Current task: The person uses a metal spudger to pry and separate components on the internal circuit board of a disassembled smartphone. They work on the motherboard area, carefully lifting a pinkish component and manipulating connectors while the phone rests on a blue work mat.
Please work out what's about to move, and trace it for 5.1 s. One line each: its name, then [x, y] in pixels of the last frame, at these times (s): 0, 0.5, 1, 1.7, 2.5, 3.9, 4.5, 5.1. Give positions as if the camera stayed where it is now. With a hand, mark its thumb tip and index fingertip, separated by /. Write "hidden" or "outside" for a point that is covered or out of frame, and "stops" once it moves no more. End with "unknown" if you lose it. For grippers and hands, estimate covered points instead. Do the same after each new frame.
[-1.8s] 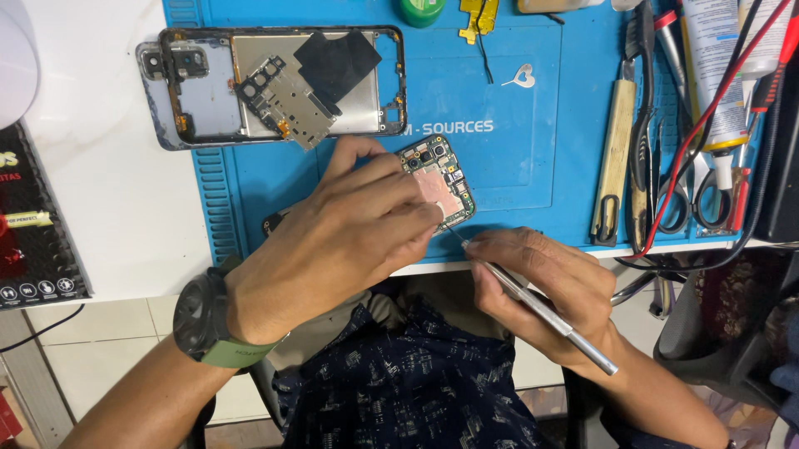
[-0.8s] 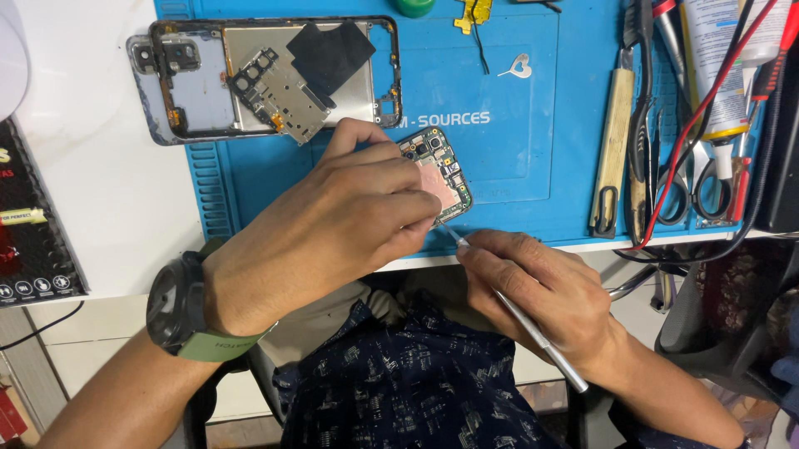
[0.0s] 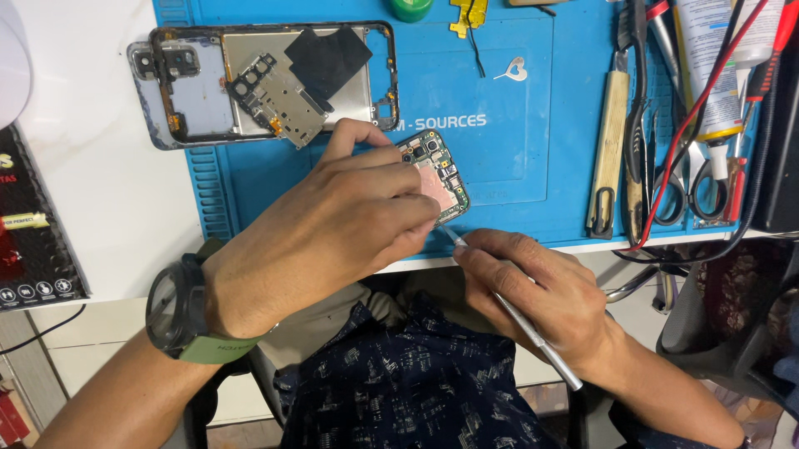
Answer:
silver metal spudger knife: [514, 312] [515, 312] [516, 313] [516, 312] [530, 300] [521, 304] [519, 303] [515, 309]

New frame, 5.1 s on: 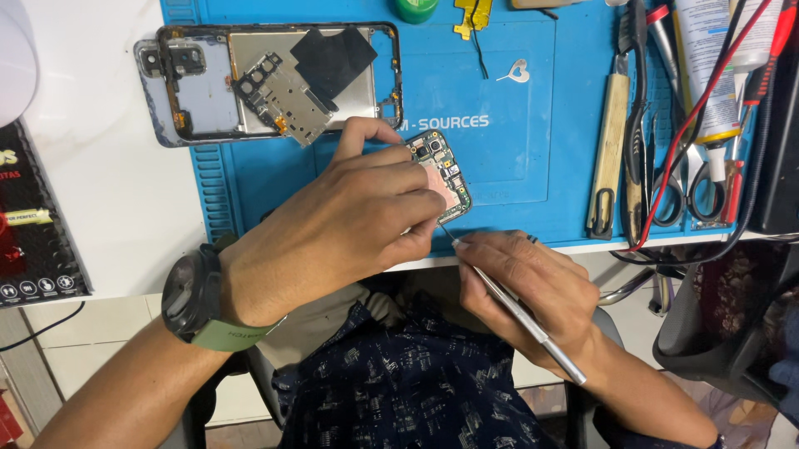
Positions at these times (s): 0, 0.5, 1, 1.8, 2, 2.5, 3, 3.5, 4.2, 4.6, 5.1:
silver metal spudger knife: [516, 308] [516, 306] [537, 296] [483, 255] [481, 253] [491, 258] [497, 259] [503, 257] [493, 254] [484, 255] [533, 282]
right hand: [458, 267]/[460, 252] [459, 269]/[460, 252] [482, 264]/[481, 243] [443, 220]/[456, 208] [443, 221]/[460, 205] [444, 223]/[466, 211] [447, 226]/[478, 209] [453, 223]/[487, 211] [452, 223]/[489, 205] [444, 228]/[481, 212] [507, 249]/[537, 228]

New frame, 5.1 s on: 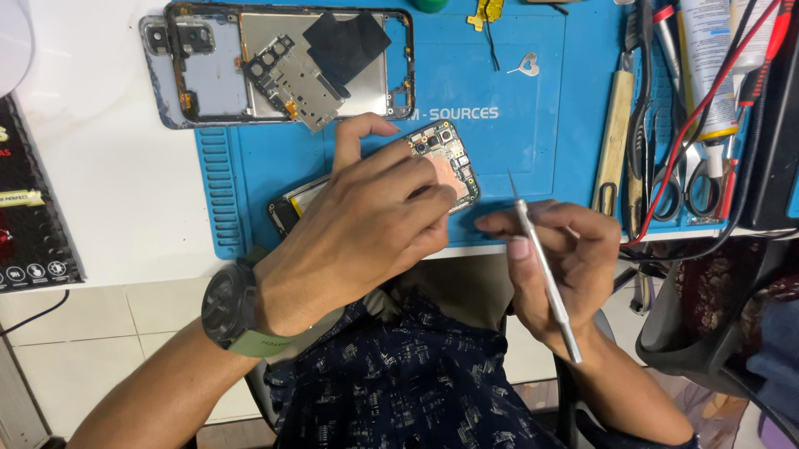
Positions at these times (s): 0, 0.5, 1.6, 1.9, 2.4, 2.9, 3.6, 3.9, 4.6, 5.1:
silver metal spudger knife: [544, 274] [550, 280] [544, 282] [563, 275] [575, 254] [568, 241] [558, 244] [558, 243] [559, 246] [564, 252]
left hand: [448, 200]/[439, 214] [444, 206]/[442, 215] [451, 215]/[455, 202] [444, 217]/[459, 198] [426, 211]/[431, 212] [437, 224]/[424, 217] [452, 214]/[447, 223] [448, 214]/[442, 224] [461, 224]/[443, 226] [453, 220]/[417, 230]
right hand: [518, 242]/[549, 221] [508, 260]/[509, 237] [499, 256]/[502, 244] [519, 253]/[518, 234] [513, 232]/[510, 220] [513, 233]/[509, 214] [501, 228]/[494, 220] [500, 226]/[495, 215] [501, 226]/[495, 221] [509, 236]/[505, 225]

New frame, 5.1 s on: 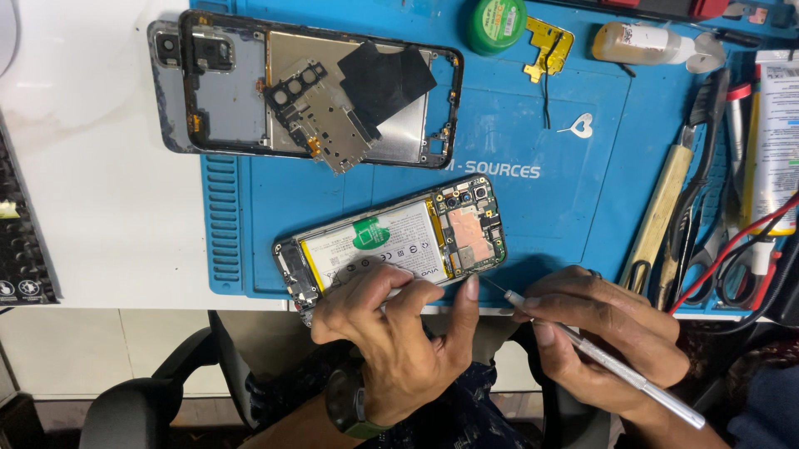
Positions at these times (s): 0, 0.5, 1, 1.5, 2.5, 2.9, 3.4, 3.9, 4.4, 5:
silver metal spudger knife: [598, 355] [587, 354] [590, 352] [592, 353] [610, 364] [598, 357] [609, 365] [566, 375] [563, 380] [565, 386]
opened smartphone with exposed motherboard and battery: [390, 242] [389, 241] [390, 240] [391, 240] [394, 263] [396, 272] [397, 260] stops
left hand: [474, 285]/[434, 291] [470, 285]/[434, 282] [471, 283]/[434, 283] [468, 281]/[436, 283] [485, 291]/[467, 294] [481, 303]/[471, 300] [463, 293]/[463, 293] [472, 281]/[471, 287] [469, 278]/[467, 286] [473, 280]/[456, 283]
right hand: [538, 324]/[532, 305] [529, 324]/[526, 308] [529, 320]/[529, 302] [531, 320]/[534, 305] [557, 334]/[540, 309] [545, 310]/[532, 308] [564, 318]/[548, 303] [515, 328]/[514, 320] [509, 331]/[507, 326] [512, 334]/[509, 327]

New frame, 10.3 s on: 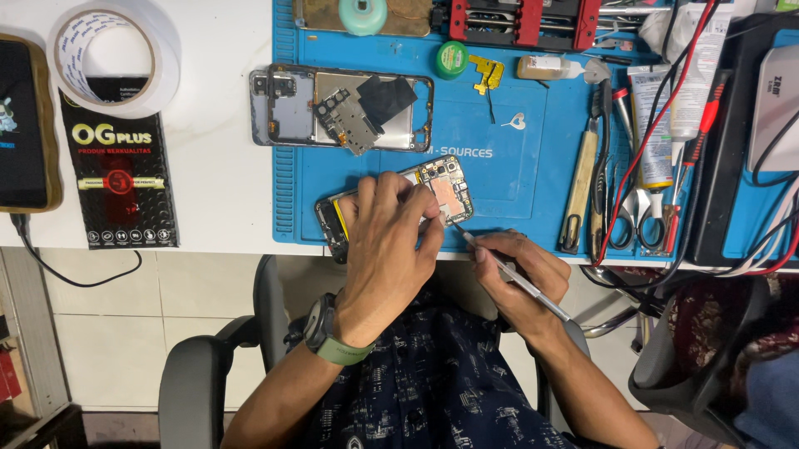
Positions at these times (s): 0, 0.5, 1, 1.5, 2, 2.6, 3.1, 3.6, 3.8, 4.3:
silver metal spudger knife: [514, 274] [513, 274] [512, 274] [507, 279] [503, 282] [505, 282] [503, 282] [529, 285] [557, 322] outside
opened smartphone with exposed motherboard and battery: [395, 205] [395, 204] [394, 204] [395, 204] [396, 204] [396, 205] [396, 205] [397, 205] [401, 207] [399, 243]
left hand: [435, 219]/[429, 221] [437, 219]/[430, 221] [436, 219]/[429, 221] [436, 220]/[429, 222] [437, 220]/[431, 221] [437, 220]/[430, 220] [437, 221]/[432, 221] [437, 221]/[430, 221] [440, 230]/[438, 232] [420, 377]/[409, 379]
right hand: [476, 242]/[475, 244] [473, 242]/[473, 243] [475, 242]/[472, 243] [469, 247]/[467, 248] [470, 252]/[469, 249] [472, 255]/[469, 249] [471, 254]/[468, 248] [501, 252]/[501, 247] [527, 285]/[527, 281] outside/[562, 436]

